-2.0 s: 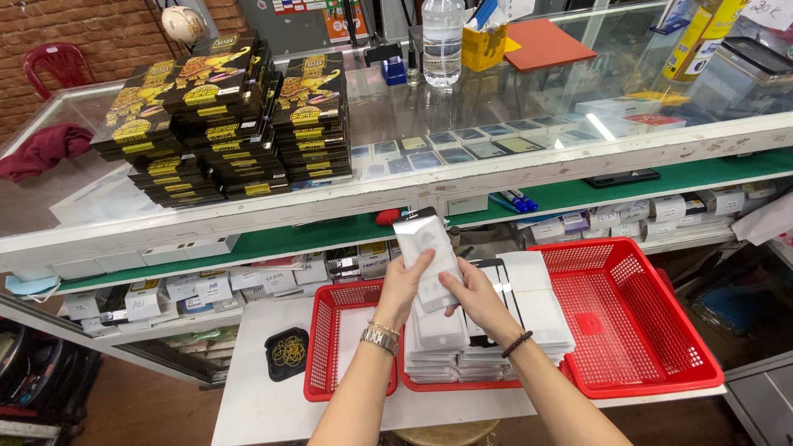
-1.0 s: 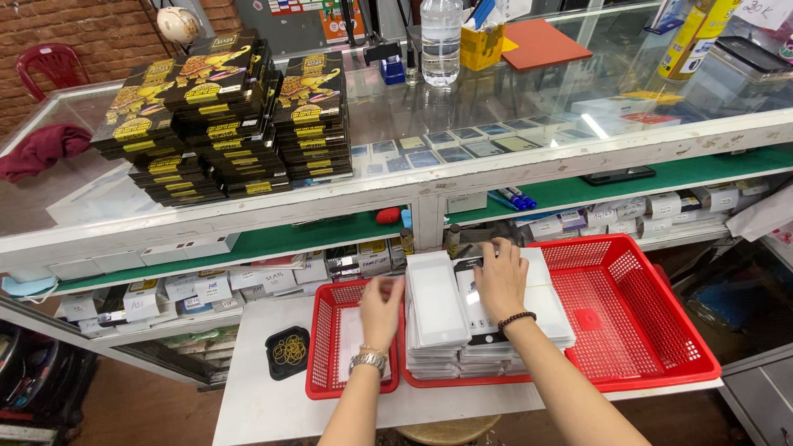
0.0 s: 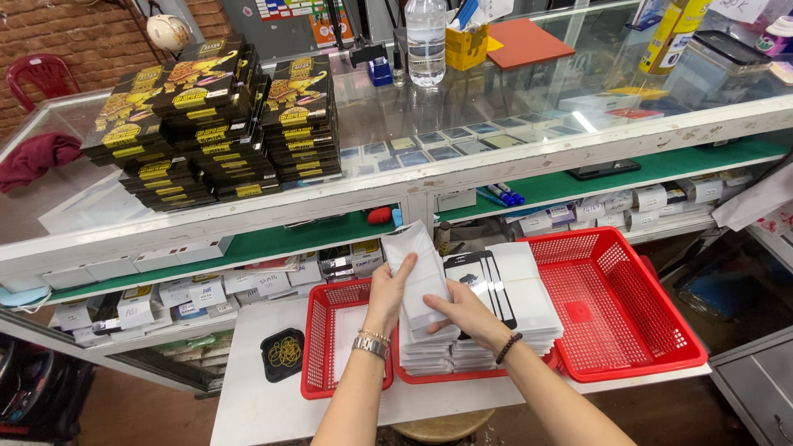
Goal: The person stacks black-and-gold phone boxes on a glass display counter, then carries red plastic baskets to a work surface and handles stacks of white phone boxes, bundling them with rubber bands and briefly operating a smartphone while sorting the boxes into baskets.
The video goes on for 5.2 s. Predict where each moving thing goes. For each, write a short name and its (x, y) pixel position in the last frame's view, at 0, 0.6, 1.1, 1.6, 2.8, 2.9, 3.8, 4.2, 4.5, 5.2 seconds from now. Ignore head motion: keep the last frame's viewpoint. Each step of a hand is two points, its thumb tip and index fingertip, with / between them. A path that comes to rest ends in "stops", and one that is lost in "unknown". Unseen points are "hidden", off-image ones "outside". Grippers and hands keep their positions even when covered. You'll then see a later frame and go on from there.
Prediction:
black-framed screen protector: (419, 275) (423, 276) (451, 232) (474, 293) (475, 298) (475, 298) (475, 298) hidden hidden hidden
white protective sleeve: (419, 278) (424, 280) (413, 293) (351, 338) (351, 338) (351, 338) (351, 338) hidden hidden hidden
black-framed screen protector: hidden hidden hidden (429, 297) (439, 285) (442, 276) (485, 272) (468, 294) (472, 302) (472, 302)
white protective sleeve: hidden hidden hidden (429, 297) (439, 289) (442, 282) (366, 301) (366, 339) (348, 342) (348, 342)
black-framed screen protector: hidden hidden hidden hidden hidden hidden (425, 297) (425, 297) (427, 295) (410, 270)
white protective sleeve: hidden hidden hidden hidden hidden hidden (425, 297) (425, 297) (427, 295) (410, 273)
left hand: (413, 254)/(419, 257) (434, 263)/(436, 263) (418, 289)/(403, 298) (383, 288)/(375, 294) (445, 264)/(441, 269) (450, 259)/(442, 268) (357, 288)/(353, 292) (372, 294)/(351, 288) (429, 285)/(398, 282) (406, 247)/(408, 247)
right hand: (425, 295)/(419, 291) (448, 264)/(443, 257) (484, 190)/(477, 194) (461, 258)/(468, 247) (445, 236)/(441, 236) (448, 221)/(445, 224) (482, 254)/(496, 222) (470, 275)/(477, 249) (460, 286)/(467, 260) (426, 299)/(423, 302)

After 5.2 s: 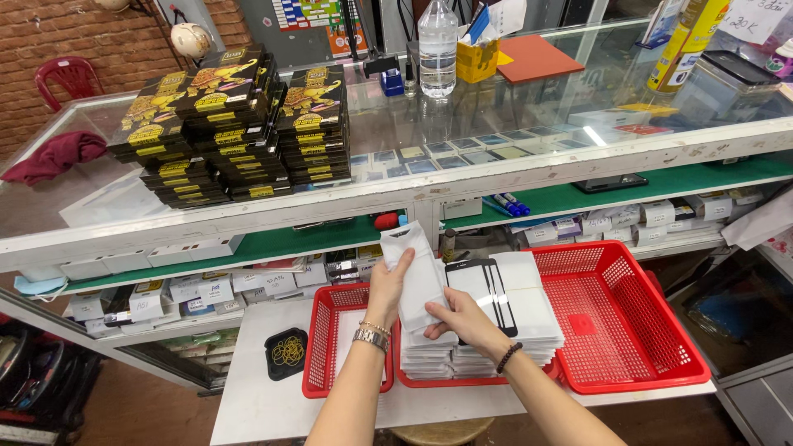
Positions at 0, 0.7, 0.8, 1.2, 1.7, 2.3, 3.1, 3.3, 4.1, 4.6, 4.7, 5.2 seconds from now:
black-framed screen protector: (414, 275) (424, 294) (430, 300) (440, 282) (489, 294) (470, 308) (470, 308) (470, 308) (470, 308) (470, 308) hidden hidden
white protective sleeve: (414, 278) (424, 297) (430, 303) (434, 295) (352, 324) (346, 334) (346, 334) (346, 334) (346, 334) hidden hidden hidden
black-framed screen protector: hidden hidden hidden hidden (430, 303) (421, 301) (419, 285) (427, 294) (415, 309) (474, 274) (477, 297) (462, 294)
white protective sleeve: hidden hidden hidden hidden (430, 303) (421, 301) (419, 285) (427, 294) (413, 311) (350, 333) (349, 359) (343, 345)
left hand: (411, 253)/(413, 253) (437, 274)/(436, 270) (445, 286)/(439, 283) (445, 297)/(431, 303) (352, 320)/(350, 327) (418, 283)/(406, 284) (431, 268)/(428, 270) (445, 281)/(434, 277) (437, 297)/(418, 298) (355, 312)/(343, 317) (352, 336)/(327, 331) (415, 289)/(403, 286)
right hand: (428, 304)/(425, 307) (446, 270)/(446, 259) (444, 261)/(444, 257) (453, 227)/(456, 231) (478, 240)/(482, 239) (447, 293)/(453, 258) (441, 253)/(440, 243) (445, 252)/(444, 252) (446, 283)/(438, 282) (484, 229)/(475, 224) (476, 252)/(467, 248) (448, 282)/(447, 266)

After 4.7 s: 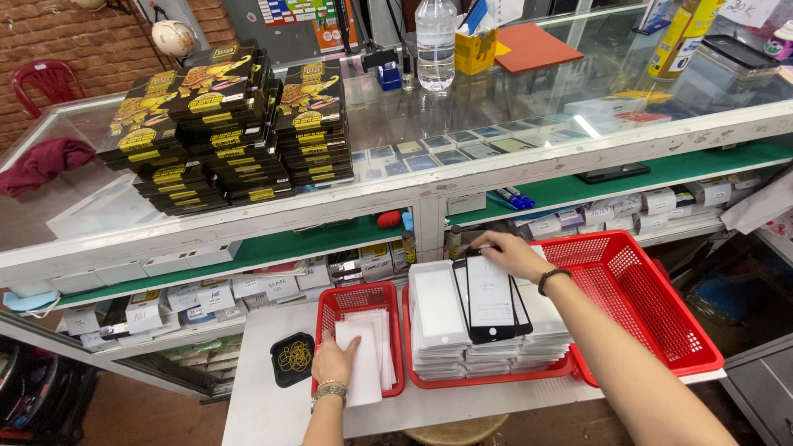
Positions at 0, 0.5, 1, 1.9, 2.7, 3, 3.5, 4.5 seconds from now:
black-framed screen protector: (437, 304) (425, 302) (415, 269) (484, 294) hidden hidden hidden hidden
white protective sleeve: (437, 304) (425, 302) (415, 269) (360, 350) stops
stack of black-framed screen protectors: hidden hidden hidden hidden (474, 293) (475, 285) (482, 285) (521, 282)
left hand: (359, 338)/(333, 333) (423, 288)/(409, 285) (408, 250)/(410, 249) (359, 326)/(331, 324) (462, 297)/(442, 271) (462, 275)/(424, 246) (465, 262)/(456, 244) (502, 269)/(496, 267)
right hand: (483, 248)/(474, 244) (457, 280)/(455, 263) (430, 303)/(426, 305) (478, 252)/(479, 242) (473, 288)/(501, 249) (475, 263)/(479, 251) (478, 254)/(485, 234) (496, 291)/(532, 240)

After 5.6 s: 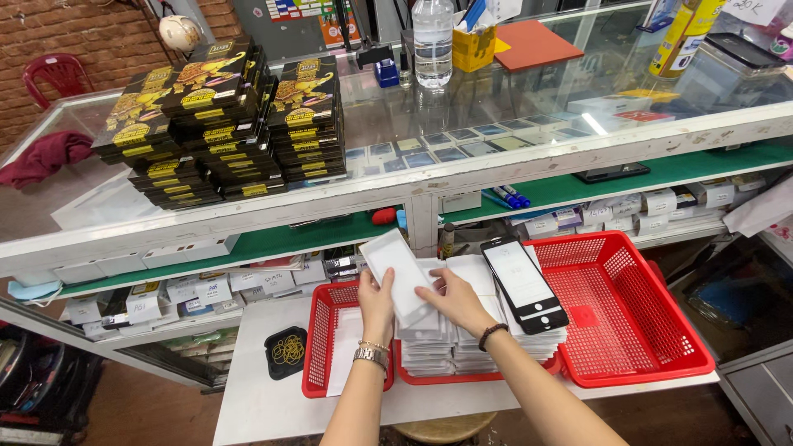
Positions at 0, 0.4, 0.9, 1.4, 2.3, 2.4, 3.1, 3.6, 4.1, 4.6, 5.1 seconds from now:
stack of black-framed screen protectors: (523, 285) (523, 285) (523, 285) (523, 285) (523, 285) (512, 274) (524, 289) (522, 296) (551, 264) (550, 314) (570, 311)
black-framed screen protector: (400, 278) (414, 271) (466, 224) (522, 278) (504, 260) (497, 247) hidden hidden hidden hidden hidden
white protective sleeve: (400, 278) (415, 275) (375, 318) (349, 347) stops
black-framed screen protector: hidden hidden (422, 299) (422, 299) (413, 272) (419, 272) (500, 290) (499, 294) (546, 266) (561, 268) (550, 243)
white protective sleeve: hidden hidden (422, 299) (422, 299) (413, 276) (419, 276) (496, 296) (490, 299) (525, 273) (534, 285) (523, 266)
left hand: (393, 270)/(388, 266) (422, 261)/(424, 259) (387, 298)/(381, 299) (395, 291)/(373, 279) (413, 253)/(415, 254) (414, 256)/(414, 260) (491, 264)/(496, 269) (486, 267)/(487, 272) (508, 243)/(513, 246) (514, 257)/(520, 259) (510, 254)/(513, 255)
right hand: (421, 289)/(433, 279) (426, 289)/(420, 288) (485, 198)/(488, 193) (507, 251)/(522, 234) (472, 244)/(480, 223) (479, 251)/(492, 222) (519, 282)/(535, 261) (503, 288)/(522, 274) (559, 262)/(548, 259) (554, 309)/(570, 298) (541, 273)/(534, 264)

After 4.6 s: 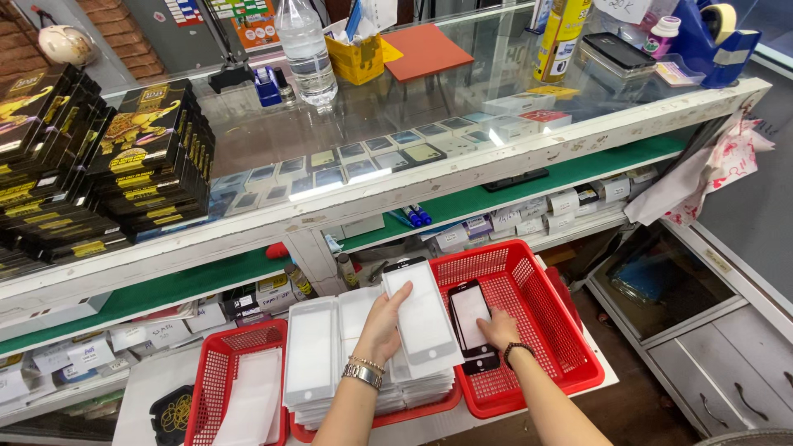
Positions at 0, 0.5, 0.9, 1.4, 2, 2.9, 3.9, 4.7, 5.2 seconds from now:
stack of black-framed screen protectors: (472, 325) (463, 339) (463, 339) (463, 339) (463, 339) (463, 339) (463, 339) (470, 318) (461, 318)
black-framed screen protector: (421, 315) (391, 299) (402, 268) (351, 350) (250, 420) (250, 420) (240, 365) hidden hidden
white protective sleeve: (423, 318) (405, 302) (369, 368) (257, 398) (230, 409) hidden hidden hidden hidden
black-framed screen protector: (311, 351) (311, 351) (311, 351) (311, 351) (279, 330) (360, 310) (378, 324) hidden hidden
white protective sleeve: (311, 351) (311, 351) (311, 351) (311, 351) (281, 329) (251, 396) (246, 406) stops
left hand: (409, 285)/(420, 283) (401, 284)/(409, 281) (376, 331)/(383, 327) (269, 358)/(225, 347) (277, 302)/(283, 295) (259, 363)/(239, 358) (352, 294)/(340, 276) (483, 320)/(452, 317) (465, 323)/(441, 324)
right hand: (476, 319)/(492, 305) (433, 301)/(430, 289) (453, 226)/(447, 226) (401, 293)/(418, 257) (319, 339)/(330, 321) (376, 291)/(387, 258) (385, 298)/(397, 283) (486, 315)/(483, 302) (465, 322)/(469, 318)

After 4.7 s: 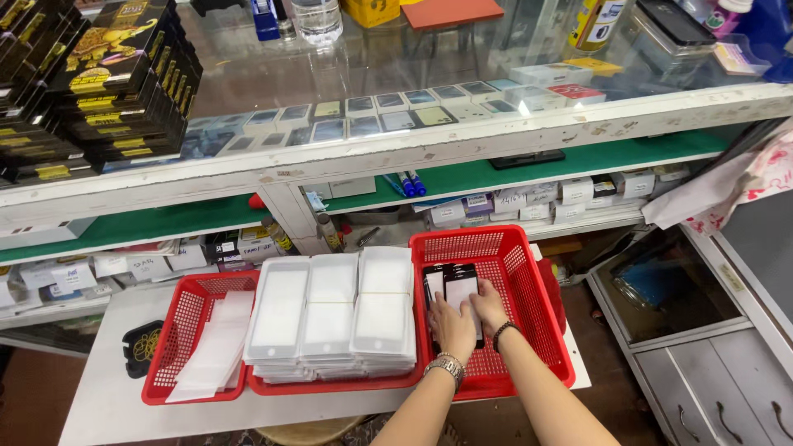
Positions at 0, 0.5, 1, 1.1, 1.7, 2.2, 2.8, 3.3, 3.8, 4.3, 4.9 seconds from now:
stack of black-framed screen protectors: (454, 297) (445, 296) (458, 279) (459, 282) (460, 290) (458, 278) (376, 249) (214, 296) (97, 364) (117, 385) (89, 336)
left hand: (465, 302)/(434, 294) (448, 302)/(425, 299) (444, 271)/(446, 268) (440, 272)/(447, 271) (484, 285)/(444, 271) (472, 250)/(437, 265) (342, 199)/(380, 208) (191, 259)/(218, 264) (77, 349)/(107, 329) (92, 372)/(123, 356) (59, 323)/(111, 300)
right hand: (471, 297)/(471, 283) (449, 301)/(454, 297) (462, 289)/(469, 269) (461, 290)/(471, 267) (494, 285)/(477, 275) (471, 301)/(479, 279) (393, 258)/(387, 265) (214, 337)/(243, 321) (165, 334)/(170, 328) (181, 335)/(185, 336) (153, 288)/(164, 293)

